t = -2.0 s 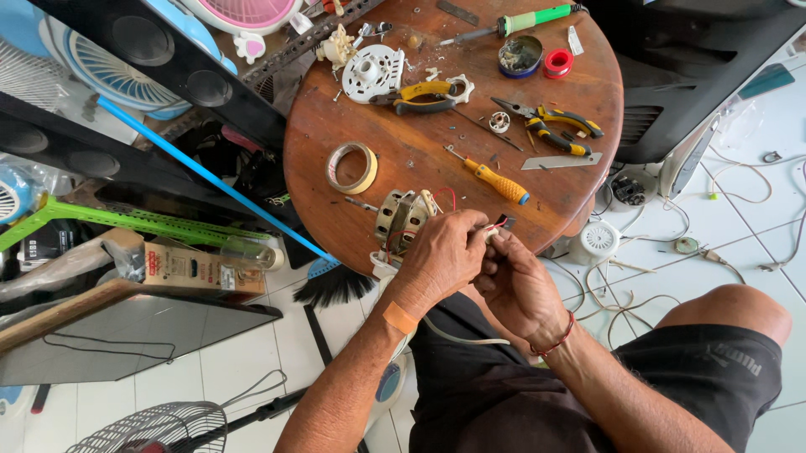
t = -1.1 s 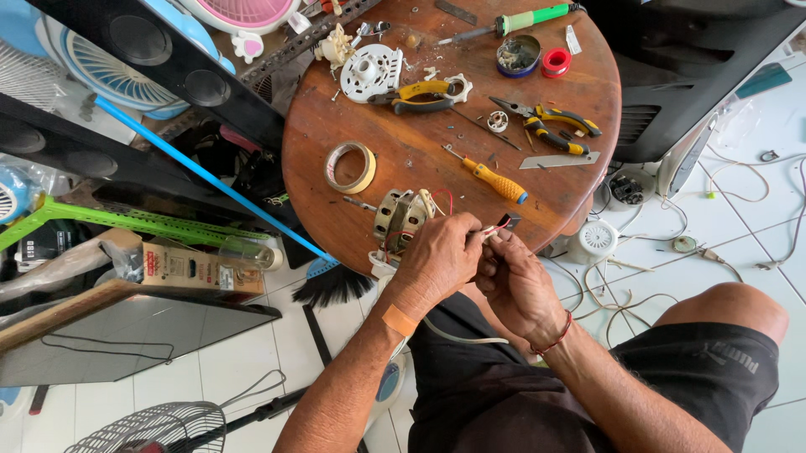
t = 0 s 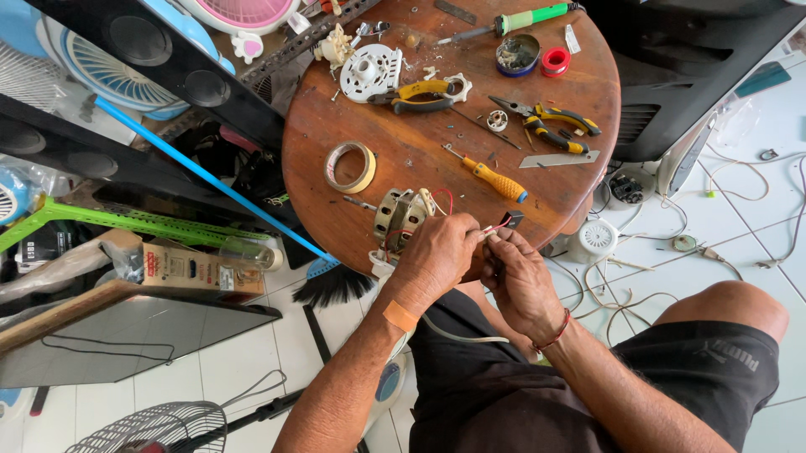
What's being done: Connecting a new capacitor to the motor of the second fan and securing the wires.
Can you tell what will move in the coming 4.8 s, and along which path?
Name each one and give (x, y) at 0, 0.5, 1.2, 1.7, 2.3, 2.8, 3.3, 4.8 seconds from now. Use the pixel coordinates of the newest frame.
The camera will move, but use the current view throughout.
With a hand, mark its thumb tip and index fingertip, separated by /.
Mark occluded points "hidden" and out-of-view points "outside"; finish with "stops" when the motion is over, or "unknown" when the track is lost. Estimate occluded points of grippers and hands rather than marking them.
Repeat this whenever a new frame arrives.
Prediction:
black capacitor with wire leads: (511, 219) (513, 221) (495, 249) (510, 263) (508, 263) hidden hidden (513, 250)

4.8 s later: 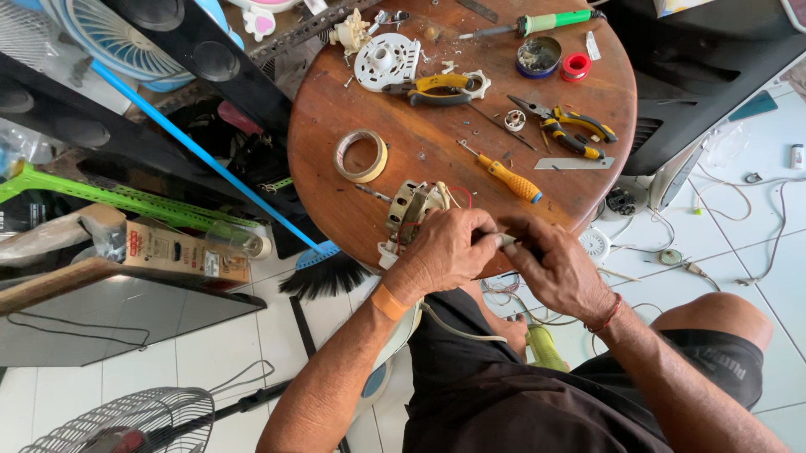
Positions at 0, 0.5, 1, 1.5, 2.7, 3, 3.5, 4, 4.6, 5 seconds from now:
black capacitor with wire leads: (531, 248) (534, 257) (533, 256) hidden (541, 243) (534, 251) hidden hidden (523, 224) (522, 219)
left hand: (498, 238)/(493, 241) (499, 232)/(497, 236) (491, 240)/(493, 235) (496, 237)/(494, 231) (489, 234)/(489, 236) (492, 238)/(489, 243) (492, 246)/(486, 250) (491, 248)/(488, 250) (495, 220)/(488, 225) (462, 162)/(461, 145)
right hand: (504, 249)/(504, 233) (504, 247)/(507, 244) (505, 243)/(505, 237) (499, 243)/(502, 243) (511, 239)/(509, 233) (510, 243)/(507, 236) (505, 242)/(506, 248) (495, 251)/(493, 243) (508, 231)/(509, 203) (525, 204)/(519, 196)

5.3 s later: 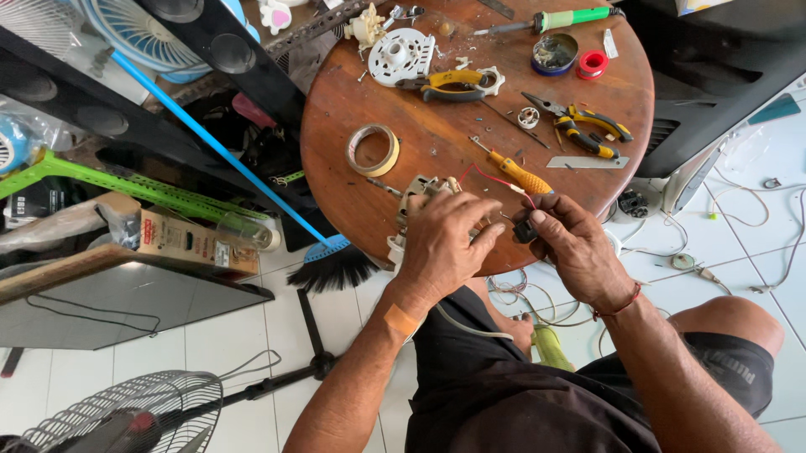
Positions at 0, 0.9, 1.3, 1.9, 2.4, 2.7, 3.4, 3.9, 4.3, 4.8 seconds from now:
black capacitor with wire leads: (525, 230) (506, 238) (520, 234) (522, 238) (512, 227) (497, 217) (495, 215) hidden hidden hidden
left hand: (502, 222)/(500, 205) (507, 219)/(503, 214) (488, 222)/(501, 205) (482, 226)/(482, 229) (490, 194)/(486, 192) (483, 189)/(484, 184) (486, 191)/(488, 186) (486, 200)/(486, 198) (483, 200)/(484, 195) (485, 208)/(486, 199)
right hand: (530, 211)/(519, 205) (505, 232)/(503, 222) (517, 222)/(518, 214) (524, 229)/(522, 220) (510, 218)/(519, 206) (502, 201)/(509, 195) (497, 198)/(506, 189) (491, 212)/(502, 196) (495, 210)/(490, 201) (495, 203)/(492, 202)

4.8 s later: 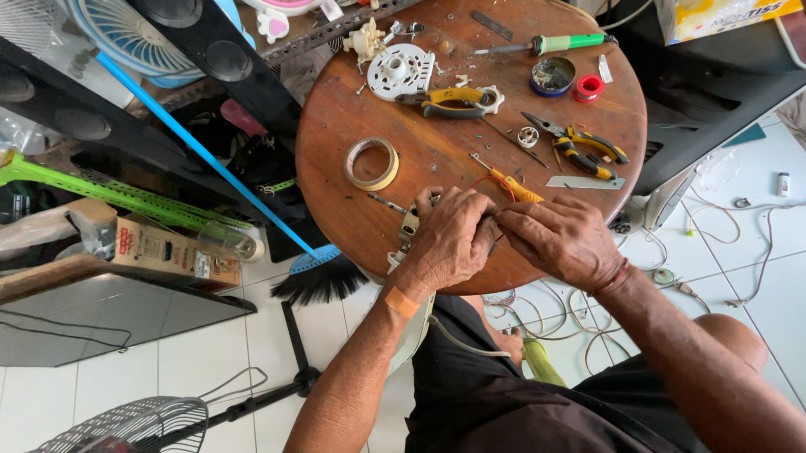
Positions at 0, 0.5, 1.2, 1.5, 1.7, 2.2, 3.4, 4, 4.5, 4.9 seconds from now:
right hand: (504, 223)/(500, 222) (505, 225)/(509, 222) (511, 231)/(512, 219) (500, 233)/(505, 228) (503, 231)/(507, 230) (510, 233)/(511, 221) (500, 240)/(516, 236) (513, 236)/(510, 222) (503, 238)/(514, 232) (506, 251)/(524, 222)

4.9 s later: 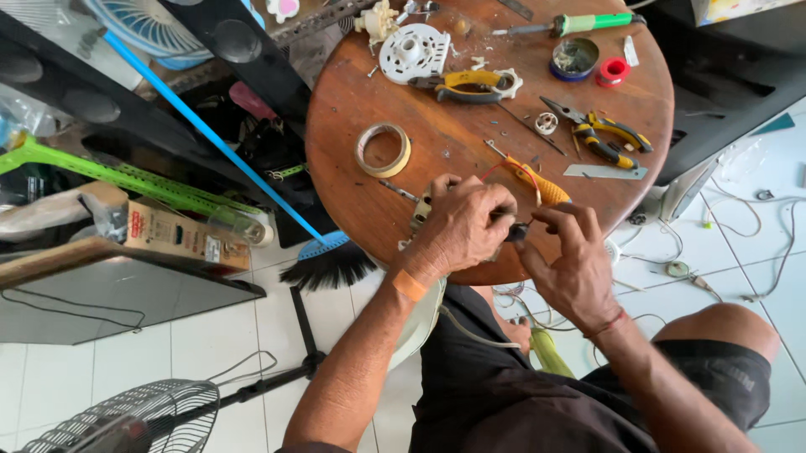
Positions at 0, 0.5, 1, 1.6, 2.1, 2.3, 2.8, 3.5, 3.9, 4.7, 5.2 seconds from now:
black capacitor with wire leads: (516, 233) (534, 230) (541, 217) (548, 216) (544, 225) stops
roll of masking tape: (383, 150) (383, 150) (383, 150) (383, 150) (383, 150) (383, 150) (383, 150) (506, 225) (536, 246) (528, 260) (535, 260)
left hand: (514, 222)/(510, 216) (527, 235)/(510, 226) (516, 226)/(510, 217) (509, 223)/(506, 225) (513, 232)/(511, 233) (538, 234)/(524, 205) (374, 183)/(376, 161) (511, 280)/(498, 257) (533, 300)/(525, 282) (563, 309)/(557, 263) (565, 292)/(575, 257)
right hand: (520, 243)/(540, 214) (513, 247)/(528, 215) (530, 226)/(545, 196) (540, 227)/(547, 199) (542, 240)/(539, 211) (542, 249)/(541, 216) (570, 259)/(579, 236) (569, 269)/(595, 235) (583, 276)/(599, 247) (581, 270)/(582, 253) (577, 277)/(592, 257)

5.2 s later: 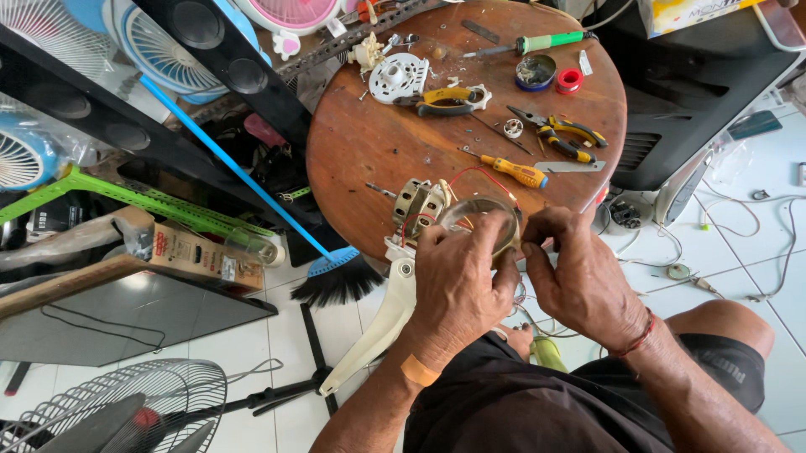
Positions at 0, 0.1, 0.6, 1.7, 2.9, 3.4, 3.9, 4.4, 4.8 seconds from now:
roll of masking tape: (479, 226) (474, 227) (464, 230) (483, 268) (343, 117) (354, 135) stops
small piece of masking tape: hidden hidden (535, 242) hidden (560, 298) (535, 257) (527, 255) (514, 295) (516, 274)
left hand: (507, 254)/(509, 220) (506, 253)/(513, 223) (510, 244)/(514, 231) (507, 266)/(512, 259) (357, 128)/(365, 114) (378, 141)/(388, 127) (513, 251)/(519, 242) (499, 283)/(495, 282) (480, 240)/(483, 241)
right hand: (525, 246)/(532, 225) (525, 250)/(533, 230) (529, 252)/(544, 212) (524, 265)/(527, 265) (572, 319)/(566, 301) (585, 274)/(545, 260) (582, 268)/(530, 260) (510, 306)/(508, 288) (518, 278)/(517, 284)

